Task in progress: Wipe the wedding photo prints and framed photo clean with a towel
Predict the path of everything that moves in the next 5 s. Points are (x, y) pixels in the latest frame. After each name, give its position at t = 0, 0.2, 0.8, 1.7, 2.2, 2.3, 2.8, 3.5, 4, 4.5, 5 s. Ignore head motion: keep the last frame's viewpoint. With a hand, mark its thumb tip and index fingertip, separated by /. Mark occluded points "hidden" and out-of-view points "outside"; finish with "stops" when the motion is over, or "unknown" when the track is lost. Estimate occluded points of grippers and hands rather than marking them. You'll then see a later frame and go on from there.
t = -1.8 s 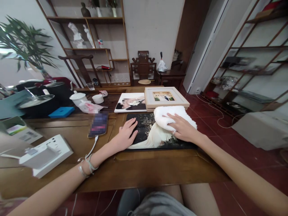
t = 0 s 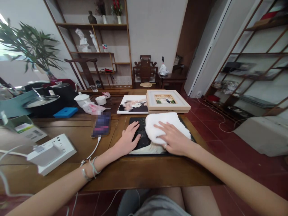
white fluffy towel: (166, 128) (166, 150) (160, 122) (156, 120) (167, 133) (167, 127) (165, 147) (143, 116) (184, 123) (182, 132) (182, 127)
right hand: (163, 145)/(155, 139) (168, 179)/(160, 172) (155, 138)/(148, 132) (151, 132)/(144, 128) (164, 149)/(154, 143) (160, 139)/(152, 133) (169, 174)/(151, 167) (134, 120)/(132, 115) (181, 132)/(177, 129) (183, 148)/(179, 147) (181, 142)/(177, 141)

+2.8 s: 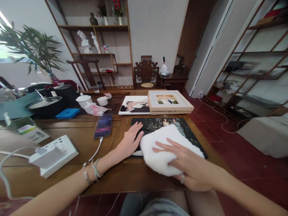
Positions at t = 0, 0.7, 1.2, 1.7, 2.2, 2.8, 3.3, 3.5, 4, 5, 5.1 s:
white fluffy towel: (168, 149) (146, 117) (187, 124) (186, 133) (185, 128) (178, 119) (181, 153) (176, 130) (173, 147) (171, 157) (167, 141)
left hand: (141, 130)/(143, 125) (143, 135)/(146, 130) (143, 135)/(144, 127) (144, 135)/(143, 127) (144, 135)/(143, 127) (144, 136)/(144, 128) (143, 136)/(144, 128) (144, 136)/(144, 128) (141, 134)/(143, 128) stops
right hand: (173, 177)/(155, 170) (136, 121)/(134, 116) (184, 133)/(180, 130) (188, 150)/(183, 148) (185, 144)/(181, 142) (175, 127)/(172, 126) (197, 178)/(195, 182) (180, 147)/(174, 147) (179, 172)/(171, 172) (176, 186)/(166, 182) (171, 163)/(160, 160)

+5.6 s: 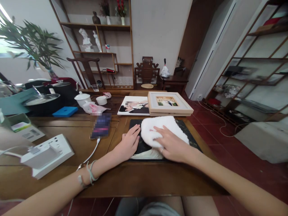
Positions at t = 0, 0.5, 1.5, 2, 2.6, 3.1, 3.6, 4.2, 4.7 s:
white fluffy towel: (163, 131) (160, 125) (167, 126) (167, 150) (147, 118) (182, 123) (186, 141) (190, 147) (180, 122)
left hand: (138, 136)/(142, 129) (139, 136)/(143, 129) (139, 134)/(142, 126) (141, 135)/(142, 126) (143, 139)/(146, 135) (142, 138)/(144, 132) (141, 137)/(142, 130) stops
right hand: (160, 148)/(151, 143) (157, 138)/(151, 134) (159, 137)/(153, 131) (174, 174)/(160, 170) (137, 123)/(137, 125) (178, 130)/(174, 127) (190, 159)/(184, 156) (195, 169)/(192, 170) (175, 132)/(173, 130)

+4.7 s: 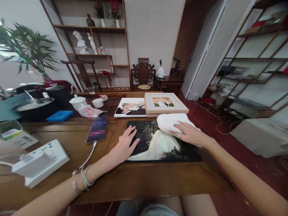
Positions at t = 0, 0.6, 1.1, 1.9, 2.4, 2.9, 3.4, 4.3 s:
white fluffy towel: (176, 123) (175, 145) (171, 136) (164, 136) (157, 124) (163, 162) (162, 144) (161, 123)
left hand: (138, 139)/(138, 131) (138, 140)/(138, 131) (138, 140)/(138, 131) (138, 139)/(138, 130) (134, 136)/(139, 130) (133, 137)/(138, 131) (133, 137)/(138, 130) (134, 135)/(138, 128)
right hand: (171, 133)/(170, 130) (184, 165)/(178, 168) (176, 155)/(163, 154) (167, 155)/(153, 150) (154, 135)/(147, 133) (166, 192)/(148, 181) unknown

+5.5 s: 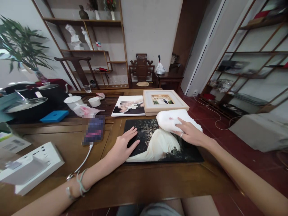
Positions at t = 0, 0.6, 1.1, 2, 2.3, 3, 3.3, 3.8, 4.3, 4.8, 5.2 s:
white fluffy towel: (177, 122) (180, 136) (172, 138) (165, 149) (159, 141) (166, 168) (162, 131) (142, 120) (177, 122) (181, 139) (175, 119)
left hand: (139, 140)/(140, 133) (138, 139)/(140, 132) (137, 139)/(139, 132) (135, 137)/(138, 131) stops
right hand: (174, 132)/(171, 130) (182, 147)/(178, 145) (173, 159)/(165, 158) (167, 175)/(156, 171) (162, 164)/(150, 158) (166, 207)/(160, 197) (158, 142)/(153, 139) (134, 123)/(133, 124) (177, 132)/(175, 133) (189, 156)/(185, 157) (175, 127)/(173, 127)

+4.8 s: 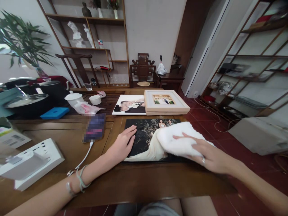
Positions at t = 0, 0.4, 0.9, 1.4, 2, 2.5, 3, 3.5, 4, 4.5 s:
white fluffy towel: (182, 139) (176, 119) (180, 159) (174, 124) (162, 122) (168, 162) (155, 119) (167, 166) (160, 127) (161, 153)
right hand: (190, 156)/(185, 157) (175, 127)/(173, 127) (195, 186)/(193, 190) (172, 139)/(169, 139) (160, 135)/(156, 132) (172, 196)/(165, 193) (149, 129)/(144, 124) (166, 203)/(161, 198) (154, 140)/(147, 136) (169, 179)/(154, 174)

